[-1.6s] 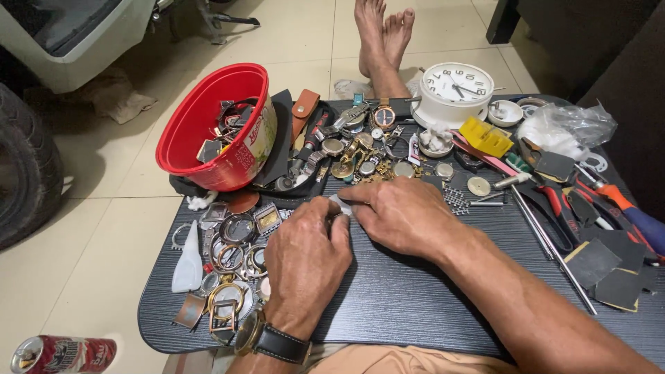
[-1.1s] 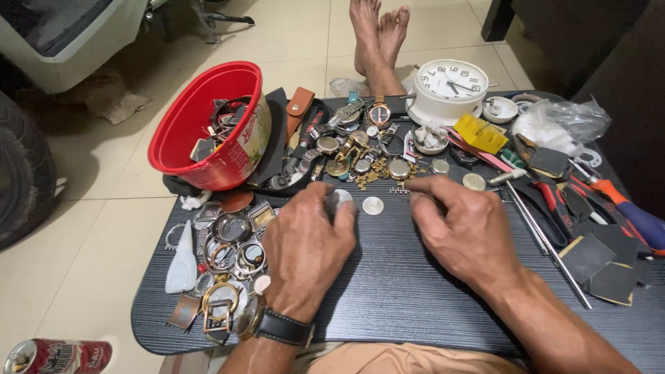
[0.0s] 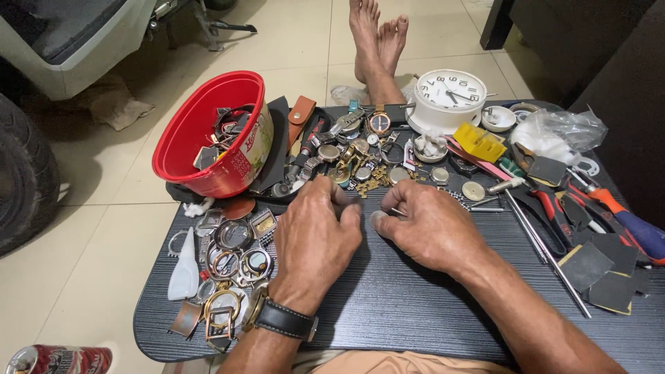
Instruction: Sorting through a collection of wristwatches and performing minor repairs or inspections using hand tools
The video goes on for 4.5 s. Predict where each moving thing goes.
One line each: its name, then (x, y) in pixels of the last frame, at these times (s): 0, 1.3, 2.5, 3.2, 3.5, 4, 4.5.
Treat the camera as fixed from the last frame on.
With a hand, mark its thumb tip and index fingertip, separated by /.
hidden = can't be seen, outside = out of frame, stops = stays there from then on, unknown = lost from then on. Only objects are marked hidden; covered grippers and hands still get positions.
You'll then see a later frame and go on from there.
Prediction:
small silver-white watch dial: (378, 217) (387, 223) (385, 207) (396, 209) stops
left hand: (349, 211)/(342, 203) (361, 217)/(366, 209) (388, 212)/(387, 201) (383, 210)/(395, 198) (385, 211)/(396, 200) (382, 209)/(399, 198) (389, 213)/(398, 202)
right hand: (385, 228)/(386, 214) (389, 235)/(391, 220) (415, 218)/(408, 211) (416, 221)/(409, 215) (412, 225)/(403, 220) (414, 226)/(404, 219) (414, 221)/(410, 221)

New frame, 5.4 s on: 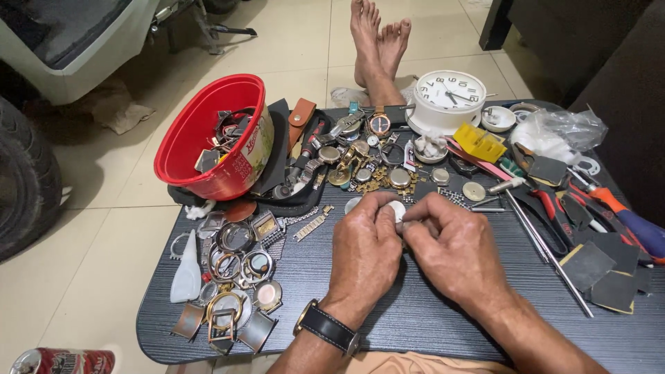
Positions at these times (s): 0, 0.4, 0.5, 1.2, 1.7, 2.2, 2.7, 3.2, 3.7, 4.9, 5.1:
left hand: (388, 214)/(397, 201) (384, 211)/(402, 202) (387, 212)/(403, 202) (385, 212)/(403, 203) (387, 215)/(397, 202) (389, 212)/(398, 199) (383, 197)/(401, 190) (383, 199)/(402, 190) (385, 201)/(403, 192) stops
right hand: (412, 230)/(404, 226) (413, 228)/(401, 219) (415, 225)/(405, 216) (418, 223)/(408, 215) (411, 229)/(405, 229) (411, 230)/(405, 228) (414, 218)/(405, 210) stops

